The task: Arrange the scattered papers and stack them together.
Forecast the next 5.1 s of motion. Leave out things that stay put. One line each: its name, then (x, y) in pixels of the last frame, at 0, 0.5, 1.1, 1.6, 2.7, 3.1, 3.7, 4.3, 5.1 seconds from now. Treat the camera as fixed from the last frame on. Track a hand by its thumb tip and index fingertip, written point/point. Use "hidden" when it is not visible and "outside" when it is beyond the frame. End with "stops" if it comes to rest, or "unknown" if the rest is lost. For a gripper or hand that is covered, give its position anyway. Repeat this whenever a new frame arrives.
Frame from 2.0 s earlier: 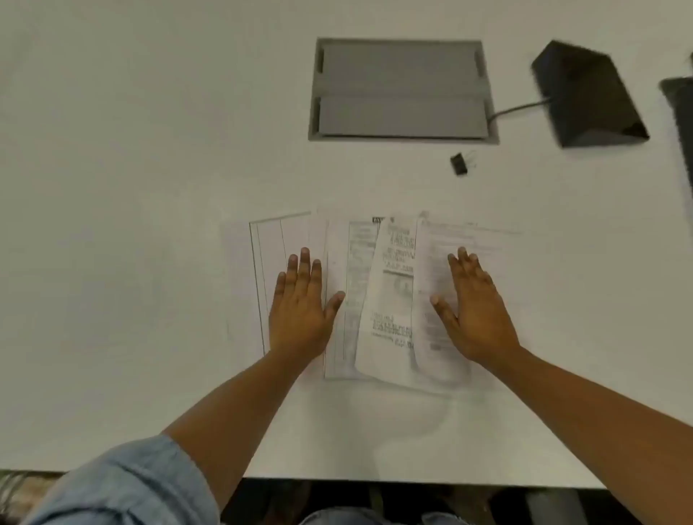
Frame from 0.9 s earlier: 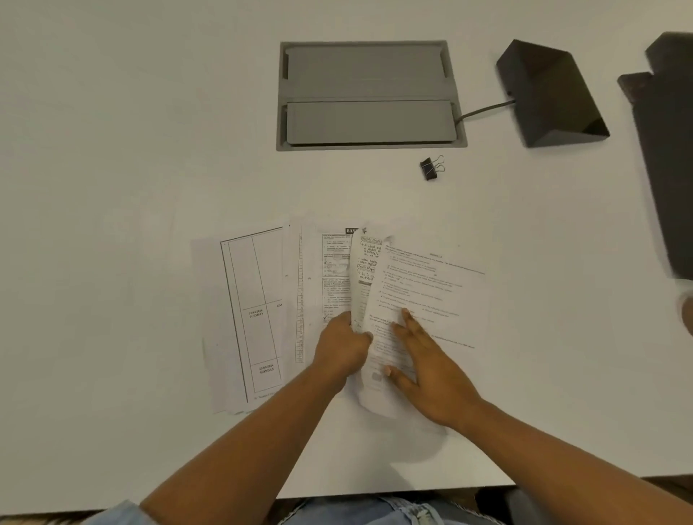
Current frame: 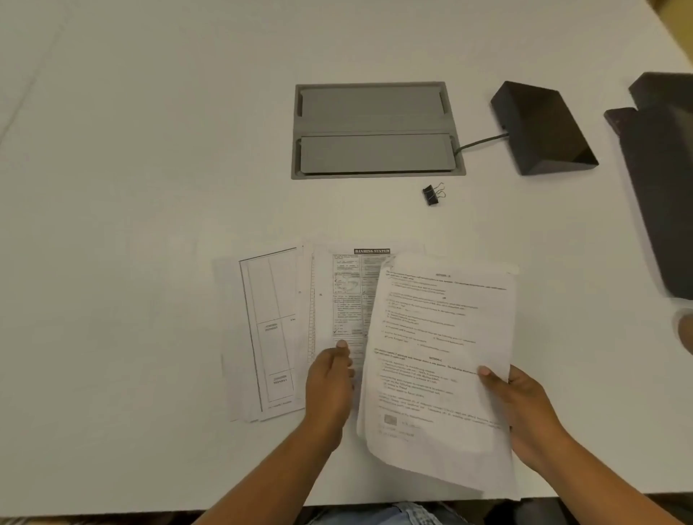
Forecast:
printed question paper: (442, 373) (449, 369) (474, 355) (450, 348) (480, 363) (485, 359) (452, 341) (453, 344) (465, 354)
printed form with black heading: (351, 303) (351, 319) (386, 303) (402, 431) hidden hidden hidden hidden hidden
printed sheets with perforated edge: hidden hidden (345, 312) (345, 312) (358, 314) (363, 314) (343, 319) (341, 334) (348, 328)
sheets with ruled table and questions: (265, 333) (265, 333) (265, 333) (265, 333) (265, 333) (265, 333) (265, 333) (265, 333) (295, 326)
left hand: (344, 341)/(357, 349) (361, 388)/(314, 374) (370, 381)/(373, 389) (370, 390)/(377, 390) (357, 358)/(295, 343) (351, 352)/(331, 344) (367, 381)/(363, 353) (286, 350)/(259, 346) (273, 363)/(270, 363)
right hand: (479, 370)/(473, 362) (487, 366)/(478, 357) (516, 360)/(505, 349) (490, 360)/(483, 344) (512, 379)/(509, 364) (516, 373)/(514, 358) (509, 340)/(498, 317) (484, 356)/(477, 334) (492, 367)/(485, 340)

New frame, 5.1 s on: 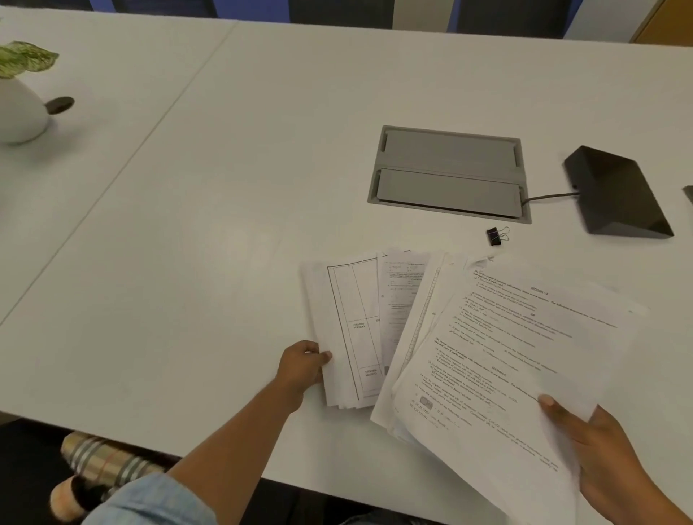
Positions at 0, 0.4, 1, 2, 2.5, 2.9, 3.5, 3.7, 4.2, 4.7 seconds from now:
printed question paper: (514, 384) (518, 385) (520, 382) (535, 391) (536, 390) (538, 383) (521, 373) (559, 319) hidden hidden
printed sheets with perforated edge: (415, 330) (416, 330) (419, 325) (433, 332) (437, 329) (438, 324) hidden hidden hidden hidden
sheet with chemistry diagrams: hidden hidden hidden (338, 305) (333, 323) (336, 324) (334, 301) (437, 334) (450, 378) (466, 282)
sheets with ruled table and questions: (360, 325) (363, 319) (372, 313) (390, 309) (398, 307) (439, 344) stops
left hand: (329, 356)/(327, 355) (324, 344)/(330, 341) (337, 328)/(334, 343) (346, 320)/(352, 326) (341, 335)/(332, 337) (302, 327)/(307, 322) (267, 317)/(275, 314) (355, 338)/(360, 330) (403, 334)/(387, 314) (415, 301)/(421, 279)
right hand: (543, 398)/(538, 373) (544, 398)/(536, 377) (545, 396)/(540, 375) (563, 405)/(557, 381) (563, 407)/(556, 385) (562, 404)/(558, 381) (545, 382)/(545, 365) (513, 370)/(512, 367) (502, 372)/(487, 374) (509, 298)/(514, 278)

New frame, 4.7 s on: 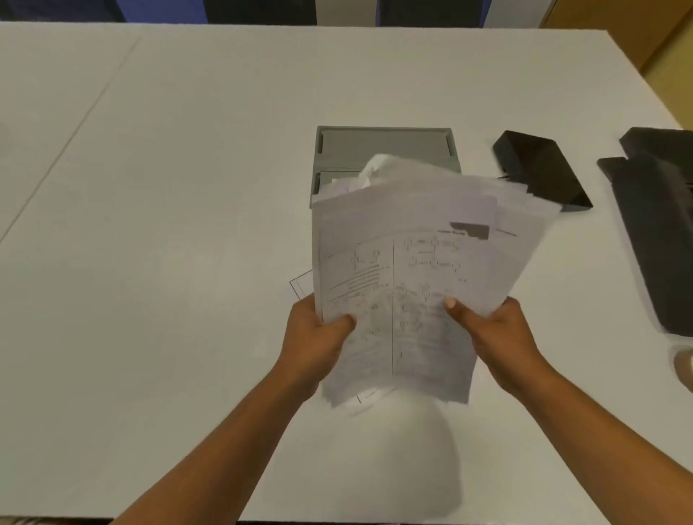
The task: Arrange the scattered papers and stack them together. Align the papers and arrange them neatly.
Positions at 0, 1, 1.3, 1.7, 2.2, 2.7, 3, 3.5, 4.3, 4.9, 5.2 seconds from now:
sheet with chemistry diagrams: (403, 287) (414, 303) (412, 310) (417, 311) (421, 306) (418, 314) (404, 310) (376, 352) (266, 368) (259, 371) (258, 374)
sheets with ruled table and questions: (366, 397) (366, 397) (366, 397) (366, 397) (366, 397) (366, 397) (366, 397) (378, 351) (390, 307) stops
left hand: (356, 313)/(357, 291) (367, 236)/(385, 256) (345, 244)/(371, 241) (361, 248)/(363, 239) (361, 310)/(368, 319) (363, 315)/(370, 307) (364, 310)/(367, 300) (330, 342)/(332, 333) (224, 365)/(233, 361) (220, 369)/(225, 364) (219, 372)/(225, 368)
right hand: (445, 297)/(448, 276) (459, 293)/(460, 268) (461, 299)/(459, 273) (458, 302)/(458, 276) (447, 301)/(458, 277) (457, 316)/(459, 303) (433, 326)/(436, 301) (415, 337)/(404, 331) (424, 338)/(469, 323) (424, 347)/(468, 320) (423, 347)/(439, 329)

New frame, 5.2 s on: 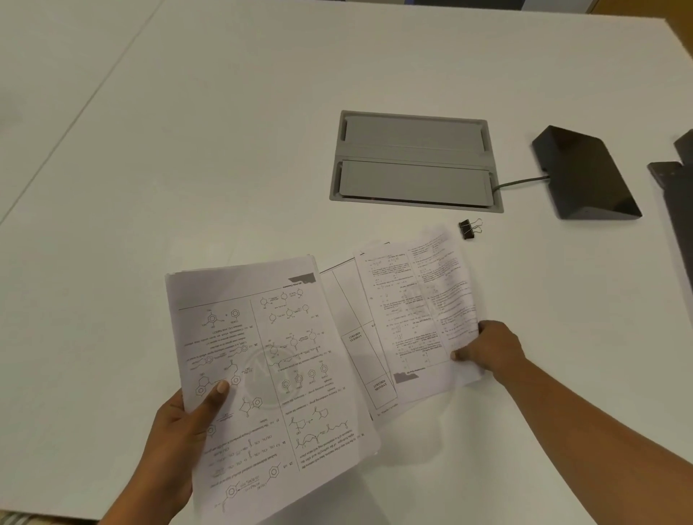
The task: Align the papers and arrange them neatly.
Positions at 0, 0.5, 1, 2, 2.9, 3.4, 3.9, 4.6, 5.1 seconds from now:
sheet with chemistry diagrams: (269, 384) (268, 384) (250, 388) (296, 368) hidden hidden hidden hidden hidden
sheets with ruled table and questions: (412, 319) (390, 319) (378, 319) (467, 312) (325, 349) (265, 375) (258, 382) (233, 390) (229, 389)
two-column passage sheets: hidden hidden hidden (368, 312) (381, 319) (386, 322) (393, 314) (381, 314) (377, 314)
left hand: (227, 381)/(233, 375) (229, 380)/(234, 373) (212, 384)/(216, 376) (260, 358)/(264, 354) (278, 339)/(283, 329) (222, 372)/(224, 356) (212, 376)/(215, 360) (184, 389)/(187, 372) (180, 390)/(181, 374)
right hand: (447, 361)/(465, 342) (425, 350)/(442, 339) (426, 352)/(443, 342) (510, 371)/(511, 358) (396, 411)/(398, 370) (414, 362)/(453, 337) (432, 356)/(449, 361) (385, 363)/(431, 359) (387, 362)/(415, 359)

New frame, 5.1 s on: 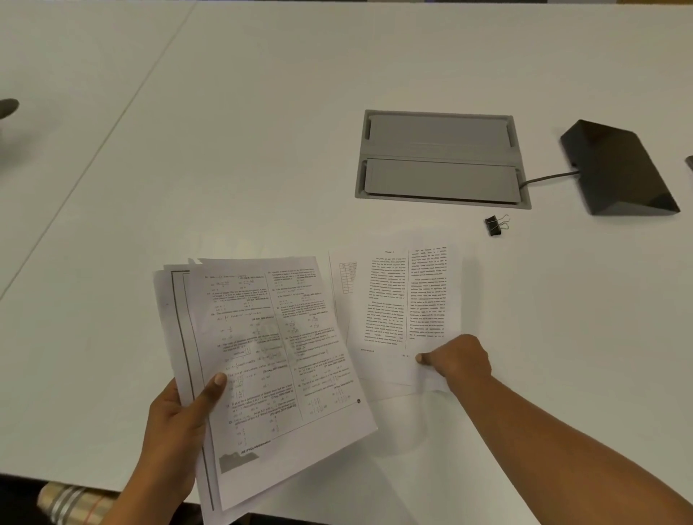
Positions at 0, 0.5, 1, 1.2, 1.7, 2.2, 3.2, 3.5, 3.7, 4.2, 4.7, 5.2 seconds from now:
sheets with ruled table and questions: (271, 373) (282, 368) (301, 357) (307, 344) hidden hidden hidden hidden hidden hidden hidden hidden
two-column passage sheets: (403, 308) (438, 305) (486, 300) (506, 305) (413, 330) (444, 309) (476, 301) (481, 314) (488, 318) (482, 322) (499, 325) (565, 329)
grey two-column printed sheets: hidden (477, 265) (477, 265) (477, 265) (477, 265) (477, 265) (477, 265) (477, 265) (477, 265) (477, 265) (477, 265) (428, 292)
left hand: (223, 375)/(224, 360) (235, 367)/(236, 355) (255, 351)/(257, 337) (264, 339)/(265, 327) (361, 331)/(368, 331) (395, 315)/(388, 294) (432, 296)/(436, 274) (448, 298)/(435, 272) (443, 266)/(457, 266) (455, 316)/(440, 277) (416, 346)/(421, 312) (404, 339)/(347, 326)
right hand: (414, 356)/(442, 353) (461, 344)/(477, 344) (512, 352)/(524, 340) (535, 364)/(536, 346) (477, 367)/(465, 333) (484, 381)/(470, 330) (513, 314)/(523, 285) (506, 329)/(522, 300) (511, 338)/(530, 304) (505, 336)/(518, 305) (509, 339)/(509, 352) (587, 379)/(570, 369)

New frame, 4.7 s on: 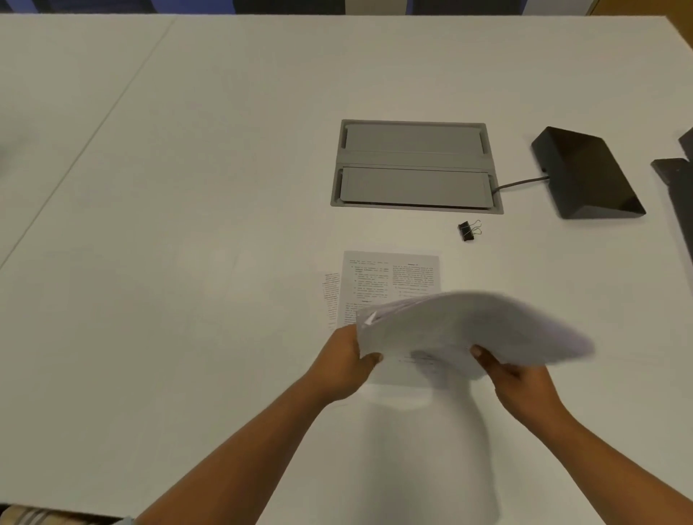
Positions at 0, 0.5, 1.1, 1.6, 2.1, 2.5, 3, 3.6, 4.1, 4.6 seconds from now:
two-column passage sheets: (466, 330) (524, 332) (562, 347) hidden hidden hidden hidden hidden hidden hidden
grey two-column printed sheets: (384, 287) (378, 300) (392, 310) (369, 303) (584, 377) (595, 392) (622, 273) (540, 335) (528, 325) (552, 302)
left hand: (384, 353)/(389, 319) (378, 346)/(321, 334) (349, 335)/(334, 335) (314, 337)/(314, 331) (372, 349)/(374, 336) (387, 337)/(384, 319) (415, 303)/(410, 263) (391, 264)/(404, 260) (414, 303)/(407, 281) (415, 282)/(419, 274)
right hand: (472, 344)/(474, 357) (541, 382)/(534, 373) (568, 399)/(575, 404) unknown

